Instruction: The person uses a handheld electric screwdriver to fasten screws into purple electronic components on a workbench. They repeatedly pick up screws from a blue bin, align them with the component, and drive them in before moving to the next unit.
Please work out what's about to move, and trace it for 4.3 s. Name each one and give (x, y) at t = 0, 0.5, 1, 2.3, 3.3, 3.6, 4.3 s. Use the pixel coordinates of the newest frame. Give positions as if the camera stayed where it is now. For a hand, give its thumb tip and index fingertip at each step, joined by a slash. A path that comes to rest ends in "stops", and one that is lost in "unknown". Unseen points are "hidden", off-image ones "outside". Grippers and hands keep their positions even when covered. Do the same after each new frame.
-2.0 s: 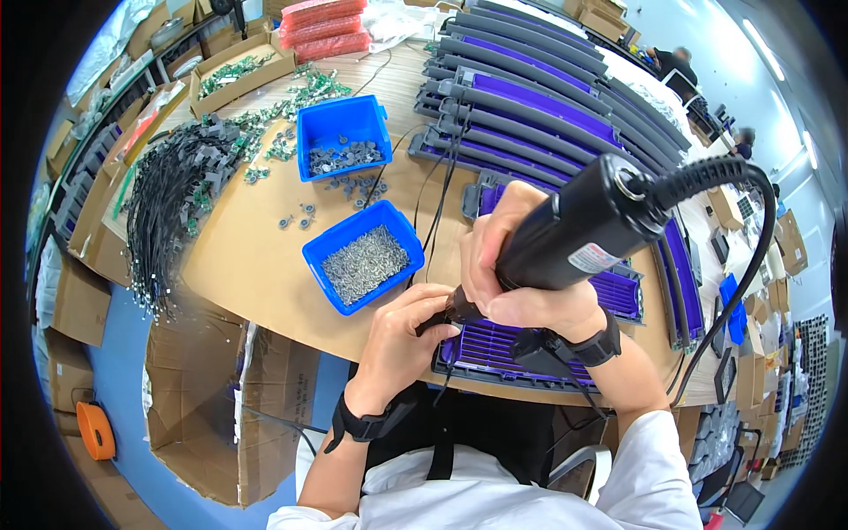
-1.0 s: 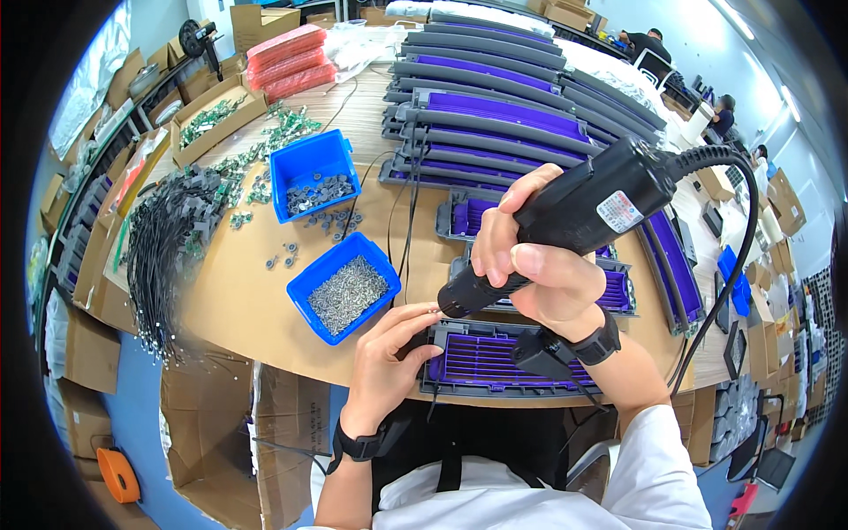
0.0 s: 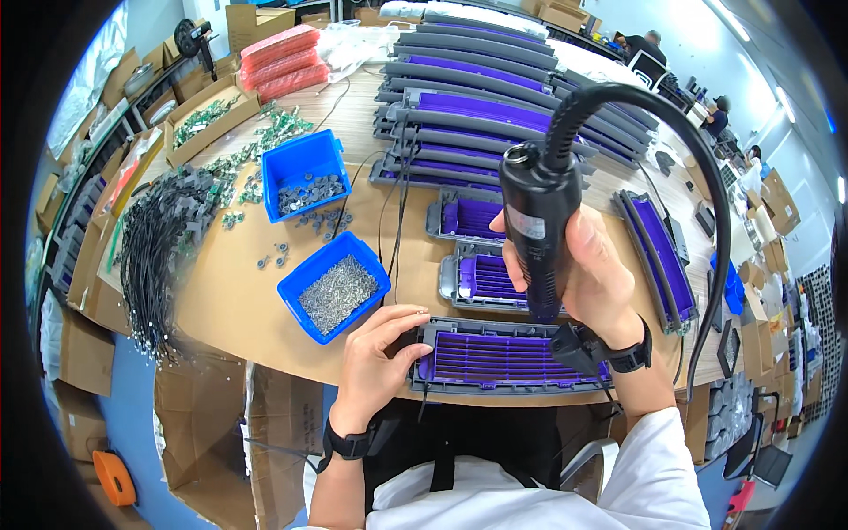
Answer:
black electric screwdriver: (541, 225) (448, 302) (484, 306) (444, 314) (439, 317) (438, 317) (555, 232)
purple and gray grille unit: (507, 358) (500, 366) (507, 367) (503, 372) (500, 377) (504, 376) (512, 373)
left hand: (427, 348)/(427, 315) (428, 356)/(423, 327) (435, 361)/(436, 331) stops
right hand: (574, 223)/(496, 219) (466, 323)/(467, 290) (501, 328)/(510, 296) (473, 335)/(473, 305) (464, 340)/(458, 309) (466, 340)/(455, 310) (538, 267)/(494, 212)

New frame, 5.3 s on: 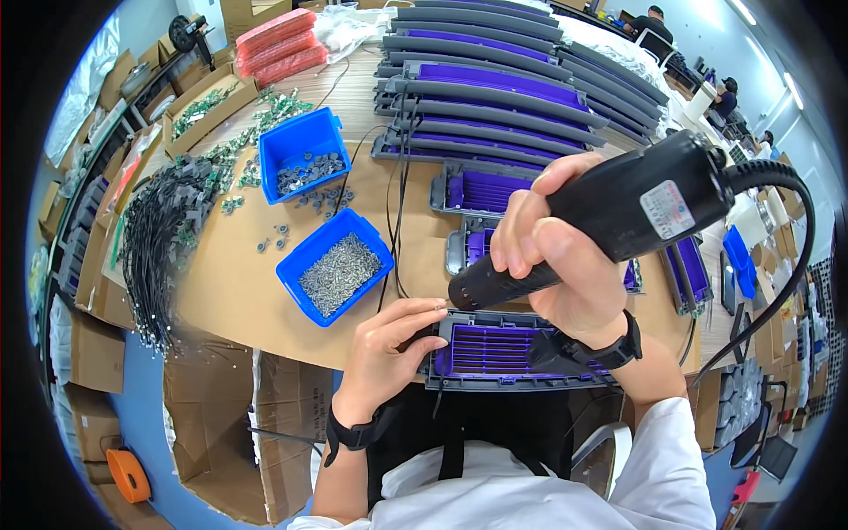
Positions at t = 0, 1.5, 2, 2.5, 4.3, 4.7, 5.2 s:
black electric screwdriver: (603, 219) (587, 224) (574, 236) (541, 230) (528, 224) (523, 219) (510, 221)
right hand: (539, 231)/(533, 169) (499, 242)/(511, 191) (463, 268)/(478, 215) (445, 265)/(456, 215) (442, 254)/(450, 206) (430, 254)/(439, 207) (417, 264)/(425, 220)

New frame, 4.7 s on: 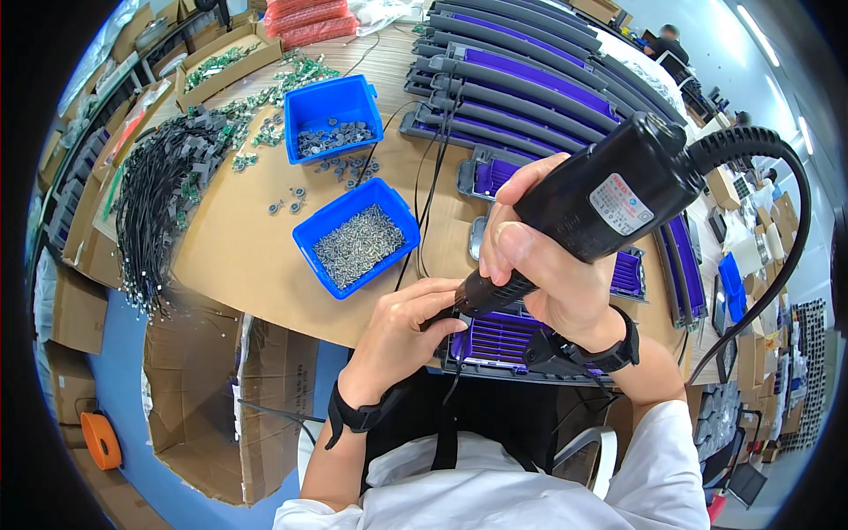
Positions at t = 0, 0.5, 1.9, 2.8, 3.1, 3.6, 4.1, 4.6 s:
black electric screwdriver: (590, 209) (579, 210) (564, 224) (565, 218) (574, 218) (487, 263) (465, 278) (467, 279)
purple and gray grille unit: (522, 344) (519, 345) (514, 344) (516, 345) (521, 346) (539, 349) (531, 351) (529, 353)
right hand: (497, 230)/(505, 186) (482, 238)/(491, 196) (460, 266)/(483, 204) (463, 266)/(487, 220) (478, 262)/(496, 205) (495, 304)/(506, 260) (493, 306)/(493, 274) (492, 307)/(493, 276)

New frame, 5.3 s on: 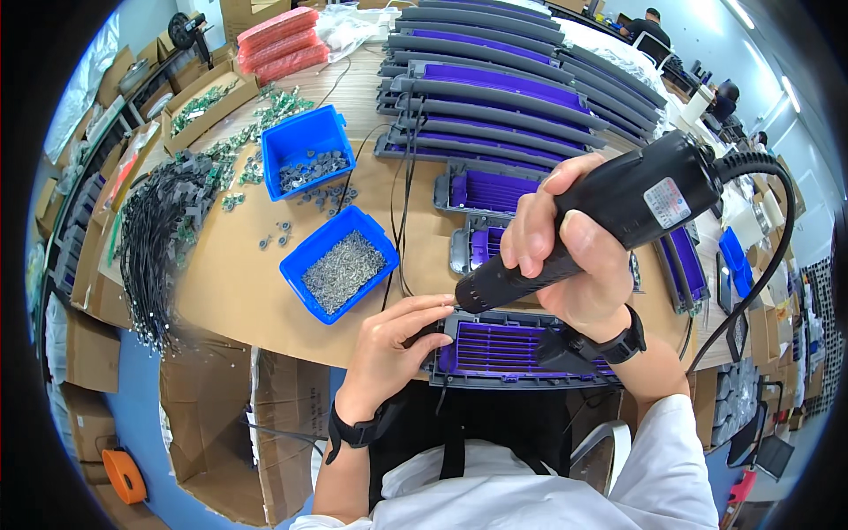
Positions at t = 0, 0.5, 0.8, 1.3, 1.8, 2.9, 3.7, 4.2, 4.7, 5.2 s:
black electric screwdriver: (603, 215) (588, 215) (589, 215) (597, 216) (598, 213) (563, 227) (575, 238) (734, 242) (768, 346) (772, 381)
purple and gray grille unit: (522, 351) (519, 351) (519, 351) (519, 351) (519, 352) (516, 357) (516, 352) (525, 349) (535, 370) (542, 371)
left hand: (447, 338)/(451, 308) (447, 339)/(449, 308) (446, 340)/(448, 308) (446, 338)/(449, 306) (446, 336)/(449, 306) (446, 337)/(447, 307) (446, 336)/(448, 305) (460, 338)/(446, 294) (458, 371)/(459, 353) (466, 379)/(460, 365)
right hand: (572, 219)/(549, 171) (537, 222)/(522, 175) (532, 226)/(521, 178) (545, 225)/(532, 176) (487, 268)/(499, 205) (455, 300)/(474, 246) (479, 316)/(490, 271) (669, 296)/(642, 158) unknown

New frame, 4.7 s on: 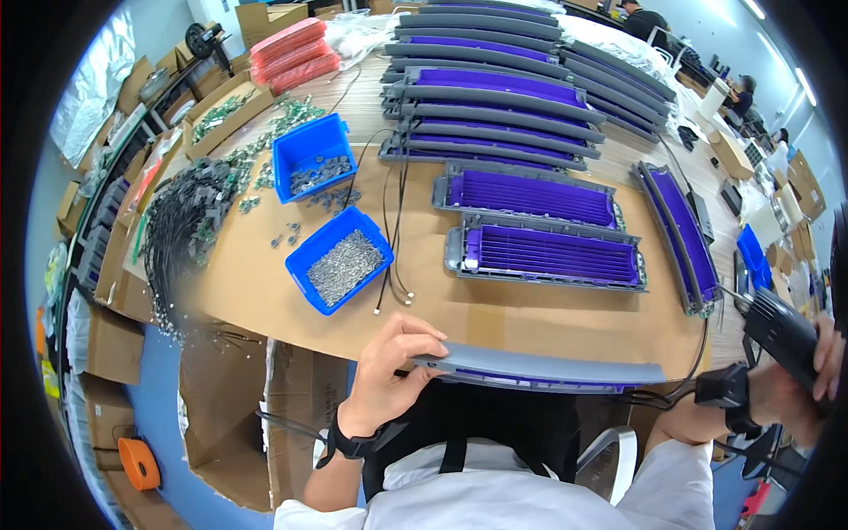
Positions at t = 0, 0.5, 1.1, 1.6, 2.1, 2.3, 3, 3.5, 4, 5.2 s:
black electric screwdriver: (771, 351) (782, 389) (779, 397) (776, 401) (777, 400) (780, 396) (685, 314) (577, 286) (721, 299) (727, 350)
purple and gray grille unit: (533, 370) (539, 371) (542, 194) (500, 62) (469, 82) (504, 78) stops
purple and gray grille unit: (546, 254) (546, 254) (546, 254) (546, 254) (546, 254) (546, 254) (527, 297) (524, 307) stops
left hand: (444, 365)/(440, 347) (450, 373)/(441, 359) (457, 152)/(447, 109) (427, 24)/(422, 17) (391, 40)/(369, 40) (449, 64)/(431, 31) (483, 346)/(513, 310) (213, 224)/(208, 213) (376, 59)/(359, 59) (425, 61)/(424, 52)

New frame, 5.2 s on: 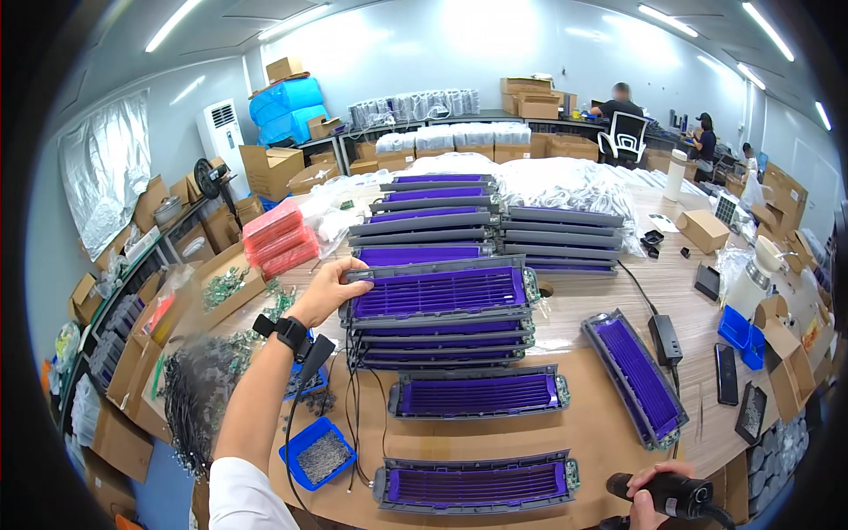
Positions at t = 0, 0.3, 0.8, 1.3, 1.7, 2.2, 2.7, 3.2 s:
black electric screwdriver: (665, 493) (666, 495) (665, 497) (664, 492) (629, 490) (647, 489) (641, 514) (658, 503)
left hand: (370, 286)/(369, 275) (367, 284)/(362, 270) (365, 281)/(357, 268) (366, 282)/(360, 264) (382, 275)/(380, 268) (294, 294)/(284, 284) (225, 388)/(224, 357) (208, 386)/(208, 363)
right hand: (636, 489)/(658, 459) (638, 491)/(658, 462) (639, 490)/(660, 461) (639, 488)/(660, 460) (641, 486)/(665, 460) (651, 479)/(674, 458) (635, 498)/(658, 482) (655, 491)/(675, 464)

